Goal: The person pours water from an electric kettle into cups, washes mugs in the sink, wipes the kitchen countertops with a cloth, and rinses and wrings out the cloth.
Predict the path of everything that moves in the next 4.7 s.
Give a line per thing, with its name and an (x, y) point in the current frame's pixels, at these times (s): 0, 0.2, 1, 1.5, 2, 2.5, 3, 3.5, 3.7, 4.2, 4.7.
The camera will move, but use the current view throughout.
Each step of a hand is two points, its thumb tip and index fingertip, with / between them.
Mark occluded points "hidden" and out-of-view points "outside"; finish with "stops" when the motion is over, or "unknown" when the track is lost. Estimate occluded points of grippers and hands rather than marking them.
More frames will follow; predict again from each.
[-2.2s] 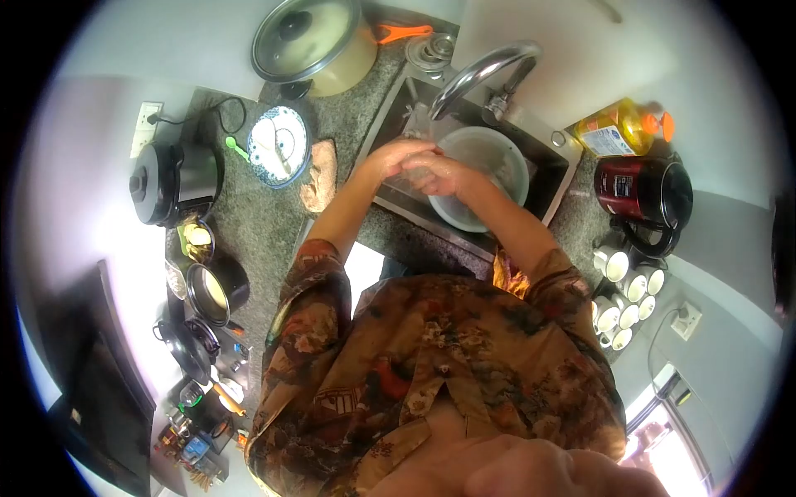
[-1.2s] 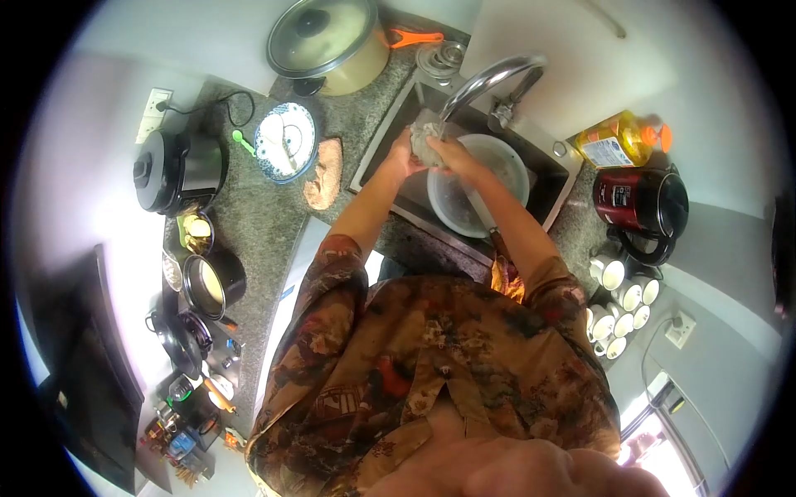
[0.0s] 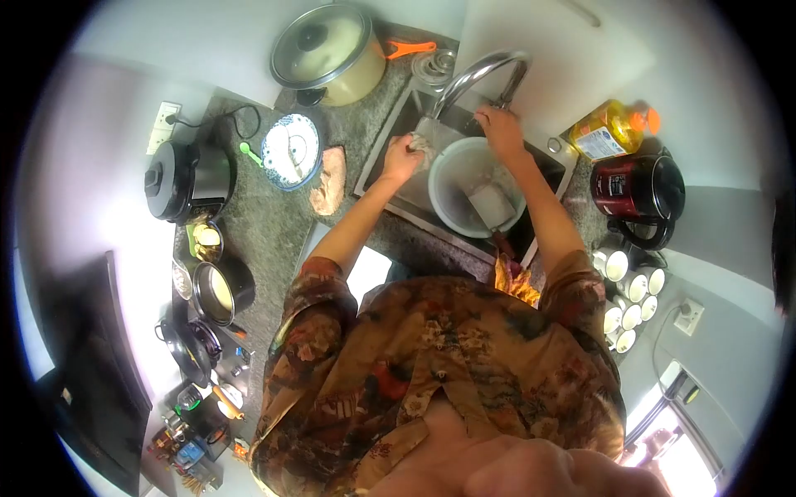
grey dishcloth: (420, 149) (430, 146) (428, 163) (426, 169) (428, 175) (408, 169) (407, 185) (427, 186) (458, 159) (450, 145) (441, 196)
left hand: (419, 151)/(415, 140) (418, 158)/(416, 145) (427, 168)/(423, 157) (420, 167)/(416, 152) (417, 166)/(426, 159) (414, 143)/(429, 155) (428, 151)/(431, 145) (424, 166)/(426, 168) (412, 170)/(416, 171) (409, 181)/(415, 178) (437, 217)/(429, 190)
right hand: (477, 118)/(480, 113) (487, 113)/(485, 114) (481, 119)/(482, 116) (442, 151)/(434, 156) (447, 149)/(430, 155) (429, 160)/(411, 159) (406, 171)/(406, 170) (414, 197)/(424, 190) (450, 158)/(466, 153) (460, 131)/(453, 153) (441, 167)/(439, 176)

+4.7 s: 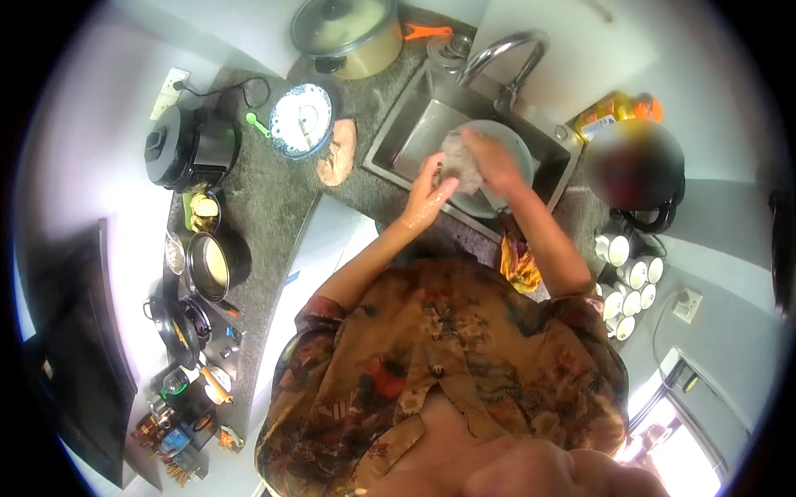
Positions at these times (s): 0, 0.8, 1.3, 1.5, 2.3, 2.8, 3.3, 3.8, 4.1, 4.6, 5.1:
grey dishcloth: (459, 163) (491, 222) (376, 181) (341, 198) (256, 293) (252, 293) (246, 251) (245, 215) (240, 201) (259, 290) (251, 341)
left hand: (455, 182)/(447, 156) (480, 228)/(486, 214) (367, 206)/(372, 192) (334, 214)/(335, 203) (263, 312)/(254, 306) (266, 304)/(257, 298) (263, 264)/(260, 258) (275, 314)/(275, 309) (292, 334)/(288, 328) (322, 384)/(321, 379) (379, 408)/(378, 405)
right hand: (462, 133)/(457, 145) (512, 252)/(509, 249) (511, 250)/(506, 247) (499, 236)/(494, 231) (404, 228)/(400, 228) (303, 264)/(305, 262) (262, 256)/(252, 247) (237, 196)/(228, 197) (232, 186)/(226, 184) (275, 296)/(261, 287) (268, 336)/(256, 342)

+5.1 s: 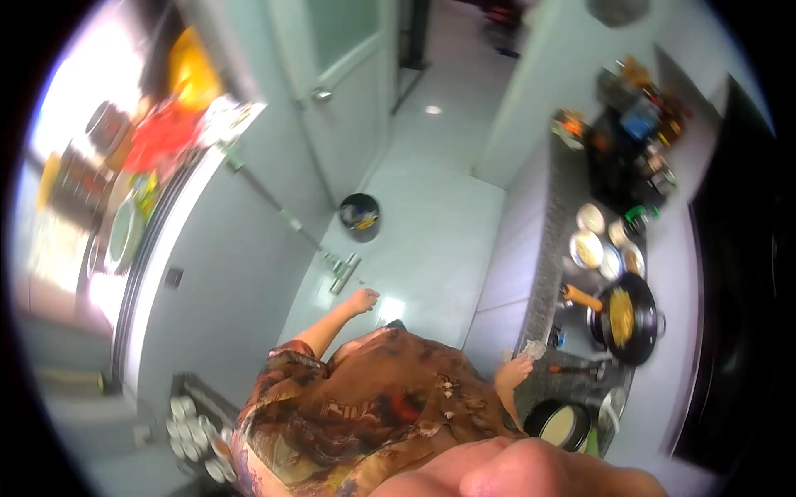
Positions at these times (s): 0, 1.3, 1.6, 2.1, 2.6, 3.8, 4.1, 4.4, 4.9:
grey dishcloth: (532, 352) (446, 355) (358, 337) (176, 179) (148, 260) (197, 170) (144, 283) (132, 364) (138, 314)
left hand: (375, 301)/(379, 296) (395, 349)/(397, 344) (356, 316)/(368, 312) (183, 188)/(166, 173) (151, 271)/(147, 259) (205, 187)/(200, 172) (144, 290)/(139, 282) (129, 366)/(125, 364) (141, 319)/(136, 313)
right hand: (511, 360)/(526, 353) (450, 359)/(447, 343) (375, 348)/(367, 326) (321, 266)/(323, 261) (277, 242)/(276, 241) (317, 263)/(316, 262) (280, 256)/(280, 257) (263, 264)/(263, 265) (304, 258)/(304, 258)

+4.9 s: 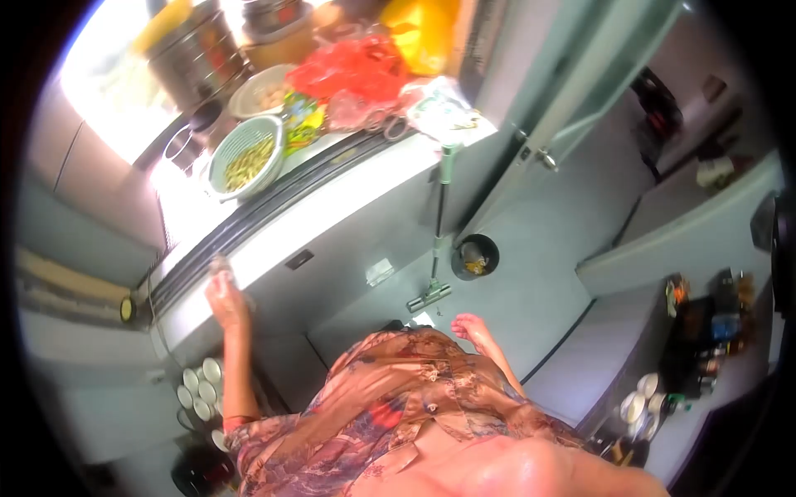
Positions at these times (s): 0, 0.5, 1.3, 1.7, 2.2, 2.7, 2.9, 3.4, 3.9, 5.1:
grey dishcloth: (224, 276) (413, 164) (404, 239) (485, 253) (495, 274) (523, 262) (496, 272) (399, 271) (460, 246) (465, 250)
left hand: (225, 285)/(221, 273) (411, 184)/(417, 162) (392, 217)/(410, 211) (426, 229)/(445, 215) (448, 226)/(459, 221) (456, 238)/(465, 236) (451, 250)/(455, 243) (451, 280)/(457, 271) (442, 282)/(452, 270) (457, 286)/(473, 264)
right hand: (460, 319)/(456, 316) (458, 333)/(456, 330) (417, 247)/(411, 241) (495, 250)/(481, 233) (514, 249)/(505, 240) (544, 265)/(531, 250) (500, 263)/(494, 253) (403, 276)/(402, 263) (462, 254)/(457, 261) (432, 282)/(454, 249)

